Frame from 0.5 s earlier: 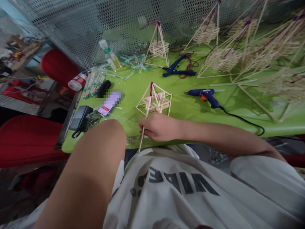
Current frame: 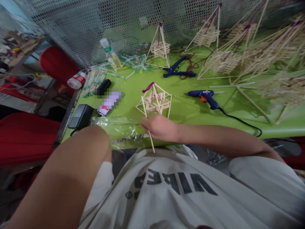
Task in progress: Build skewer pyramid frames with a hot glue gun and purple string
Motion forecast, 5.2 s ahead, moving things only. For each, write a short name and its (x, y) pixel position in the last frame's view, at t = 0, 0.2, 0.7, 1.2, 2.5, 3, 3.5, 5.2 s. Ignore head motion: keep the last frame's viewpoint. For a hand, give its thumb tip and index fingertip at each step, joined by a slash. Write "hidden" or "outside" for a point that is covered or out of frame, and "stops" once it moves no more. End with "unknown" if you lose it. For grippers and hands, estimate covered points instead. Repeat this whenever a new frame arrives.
long wooden skewer: (148, 125) (147, 125) (151, 127) (159, 132) (164, 122) (165, 122) (164, 120) (164, 116)
right hand: (148, 126)/(145, 127) (149, 126)/(144, 127) (145, 129)/(147, 129) (147, 132)/(154, 129) (150, 132)/(158, 121) (150, 129)/(159, 120) (150, 128)/(158, 120) (149, 126)/(158, 116)

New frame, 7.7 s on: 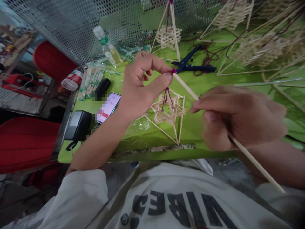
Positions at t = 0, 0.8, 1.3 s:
long wooden skewer: (224, 129) (228, 131) (230, 130)

